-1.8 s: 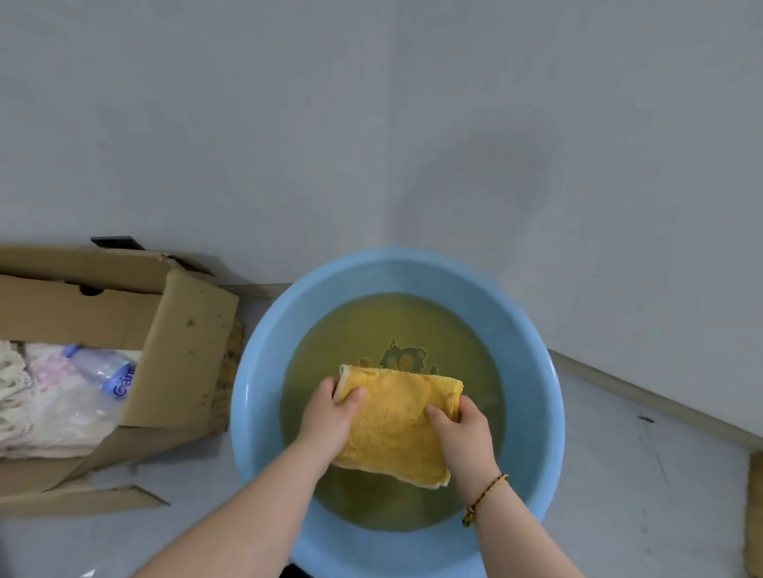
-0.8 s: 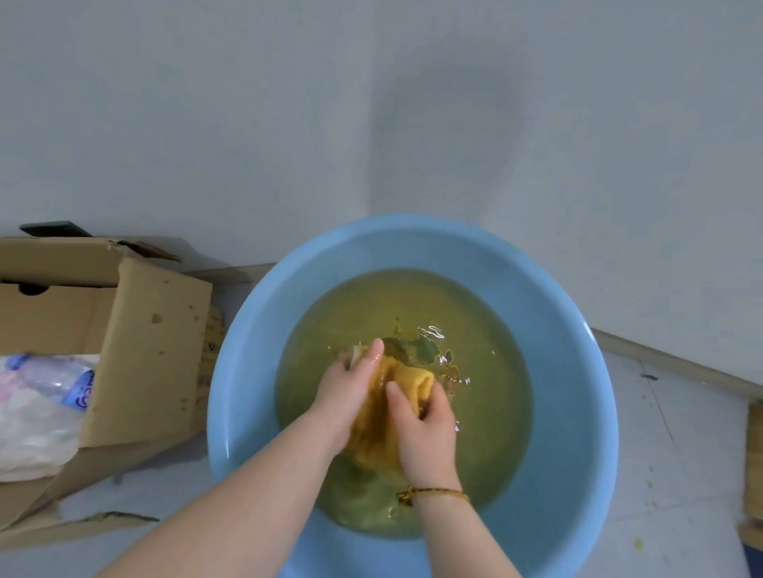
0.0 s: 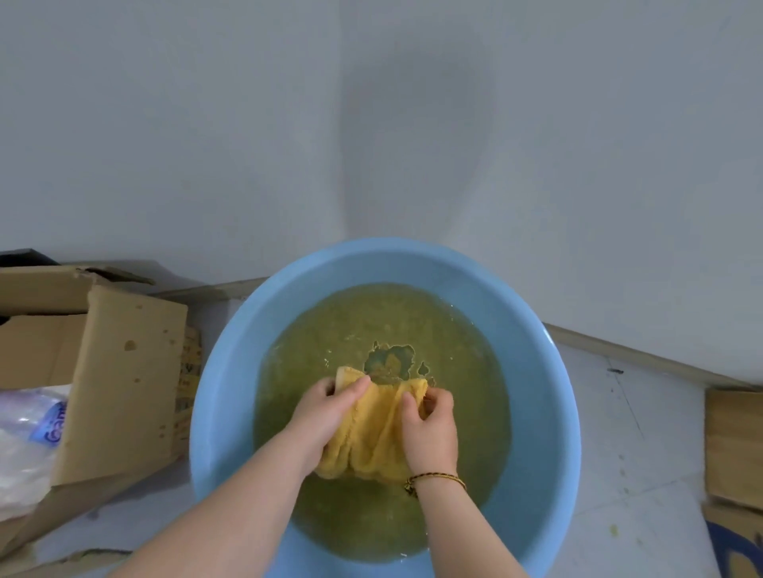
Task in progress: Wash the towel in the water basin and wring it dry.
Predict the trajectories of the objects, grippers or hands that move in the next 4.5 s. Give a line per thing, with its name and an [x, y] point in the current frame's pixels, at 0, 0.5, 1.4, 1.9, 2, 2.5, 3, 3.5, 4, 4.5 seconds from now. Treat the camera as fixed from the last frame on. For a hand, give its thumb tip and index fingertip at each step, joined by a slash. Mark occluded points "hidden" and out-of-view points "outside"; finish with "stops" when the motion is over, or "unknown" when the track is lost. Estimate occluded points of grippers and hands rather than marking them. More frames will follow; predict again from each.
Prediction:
yellow towel: [373, 427] [369, 434] [394, 398] [404, 444] [410, 427] [413, 407] [380, 398] [403, 389] [410, 417] [383, 436]
left hand: [371, 370]/[358, 378] [347, 390]/[339, 387] [399, 322]/[399, 354] [435, 483]/[425, 439] [402, 465]/[401, 408] [395, 419]/[406, 356] [385, 350]/[389, 365] [414, 299]/[407, 335] [433, 353]/[418, 369] [405, 341]/[402, 400]
right hand: [405, 389]/[412, 389] [411, 416]/[413, 404] [359, 452]/[398, 351] [440, 443]/[429, 415] [414, 427]/[403, 383] [426, 418]/[420, 409] [408, 414]/[400, 406] [378, 426]/[393, 428] [359, 465]/[388, 455] [430, 455]/[412, 449]

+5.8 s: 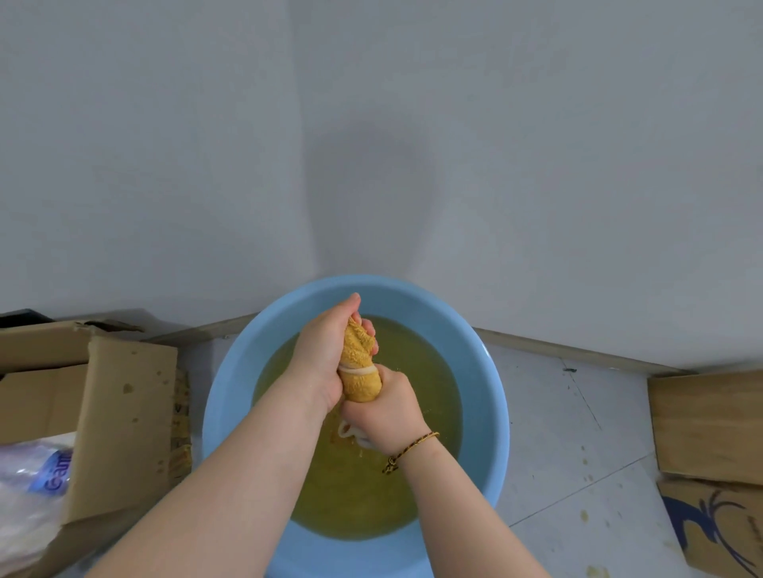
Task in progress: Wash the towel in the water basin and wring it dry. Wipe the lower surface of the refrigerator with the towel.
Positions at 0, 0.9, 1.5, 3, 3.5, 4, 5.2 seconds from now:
yellow towel: [359, 367] outside hidden hidden hidden hidden hidden

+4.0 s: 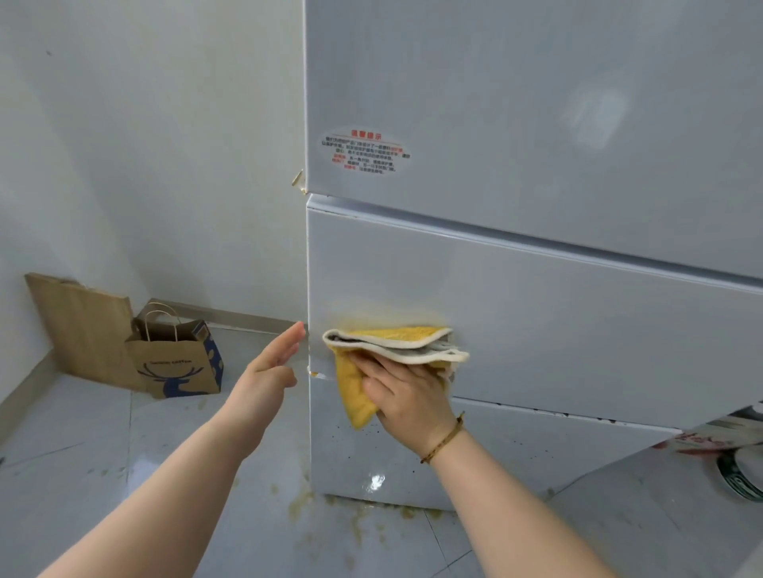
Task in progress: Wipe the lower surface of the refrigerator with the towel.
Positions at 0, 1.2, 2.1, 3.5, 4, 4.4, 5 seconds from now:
yellow towel: [384, 361] [492, 498] [484, 453] [615, 447] [545, 449] [391, 459] [427, 487]
white lower refrigerator door: [471, 453] [444, 464] [443, 478] [447, 480] [444, 479] [463, 480] [448, 463]
left hand: [286, 379]/[307, 319] [299, 454]/[319, 416] [380, 533]/[392, 474] [408, 521]/[429, 446] [405, 511]/[421, 437] [298, 510]/[301, 464] [288, 476]/[308, 414]
right hand: [379, 370]/[369, 381] [509, 475]/[501, 473] [452, 473]/[442, 438] [621, 465]/[593, 424] [519, 463]/[510, 452] [352, 498]/[337, 475] [436, 479]/[434, 464]

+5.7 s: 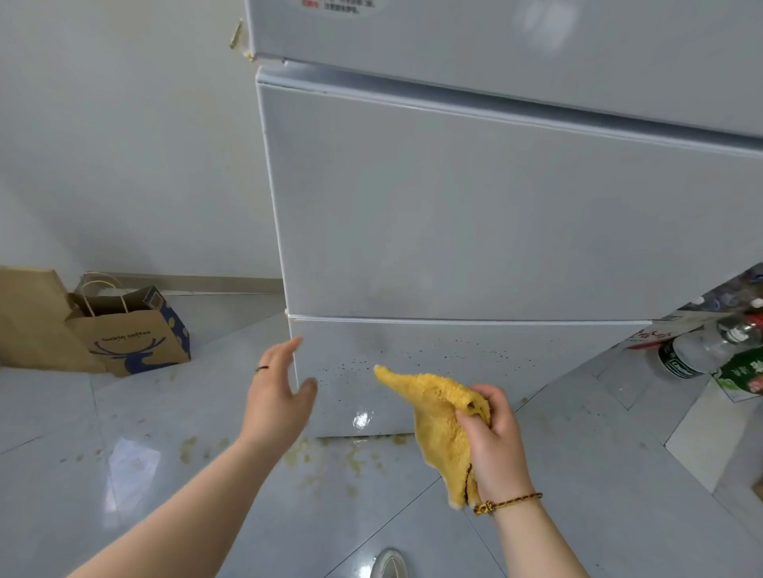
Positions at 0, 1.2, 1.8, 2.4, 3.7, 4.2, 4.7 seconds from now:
yellow towel: [444, 427] [429, 407] [420, 351] [404, 334] [444, 352] [529, 353] [584, 359]
left hand: [315, 373]/[303, 330] [342, 404]/[351, 392] [341, 368]/[331, 336] [343, 351]/[326, 312] [364, 353]/[327, 309] [444, 372]/[449, 341] [445, 366]/[451, 339]
right hand: [453, 405]/[454, 397] [425, 416]/[437, 387] [408, 353]/[399, 339] [388, 337]/[384, 320] [432, 354]/[430, 340] [507, 355]/[541, 336] [572, 356]/[604, 352]

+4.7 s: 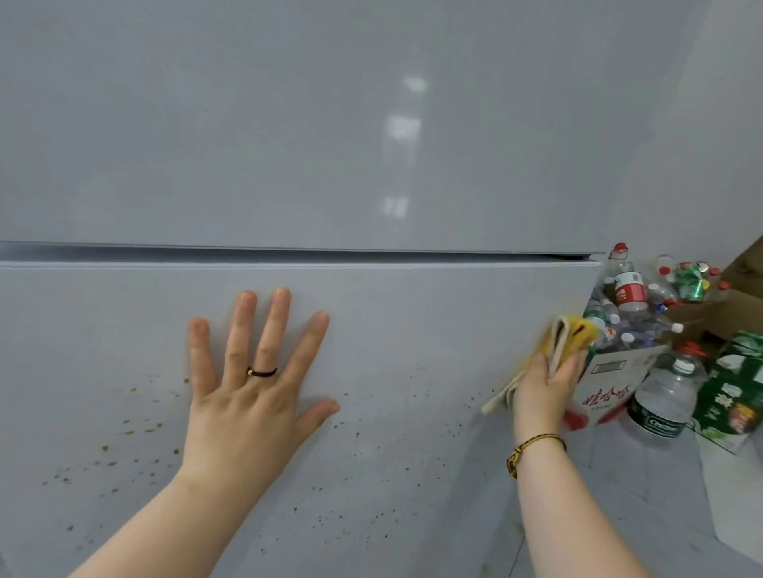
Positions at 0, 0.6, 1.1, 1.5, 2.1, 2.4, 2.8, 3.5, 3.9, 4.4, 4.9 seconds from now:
yellow towel: [554, 352] [583, 314] [517, 315] [484, 432] [362, 418] [360, 364] [281, 461] [179, 462] [170, 332] [83, 510] [124, 555]
left hand: [337, 393]/[321, 305] [351, 388]/[326, 303] [338, 385]/[322, 302] [331, 384]/[316, 300] [247, 412]/[227, 329] [78, 461]/outside [40, 473]/outside outside outside outside outside
right hand: [537, 352]/[573, 333] [572, 311]/[598, 296] [492, 325]/[526, 290] [464, 433]/[496, 422] [354, 447]/[328, 400] [372, 376]/[319, 334] [273, 470]/[232, 443] [180, 471]/[110, 452] [175, 348]/[111, 299] [66, 522]/[33, 494] outside/[44, 573]

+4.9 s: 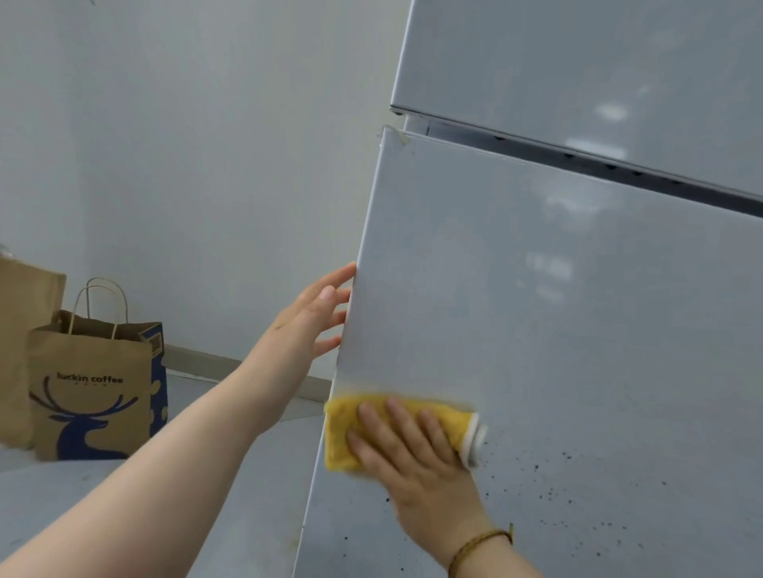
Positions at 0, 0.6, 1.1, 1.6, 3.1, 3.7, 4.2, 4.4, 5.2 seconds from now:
yellow towel: [399, 434] [444, 415] [508, 404] [454, 501] [579, 537] [725, 505] outside [731, 548] outside
left hand: [334, 285]/[366, 261] [405, 383]/[412, 327] [417, 404]/[400, 340] [429, 444]/[412, 370] [479, 481]/[477, 414] [489, 483]/[462, 413] [541, 527]/[545, 458] [545, 531]/[538, 456] [536, 520]/[538, 456]
right hand: [392, 454]/[351, 418] [418, 430]/[393, 391] [496, 408]/[462, 385] [446, 513]/[413, 481] [563, 539]/[542, 507] [695, 498]/[751, 514] [732, 449]/outside [705, 539]/[757, 564] outside

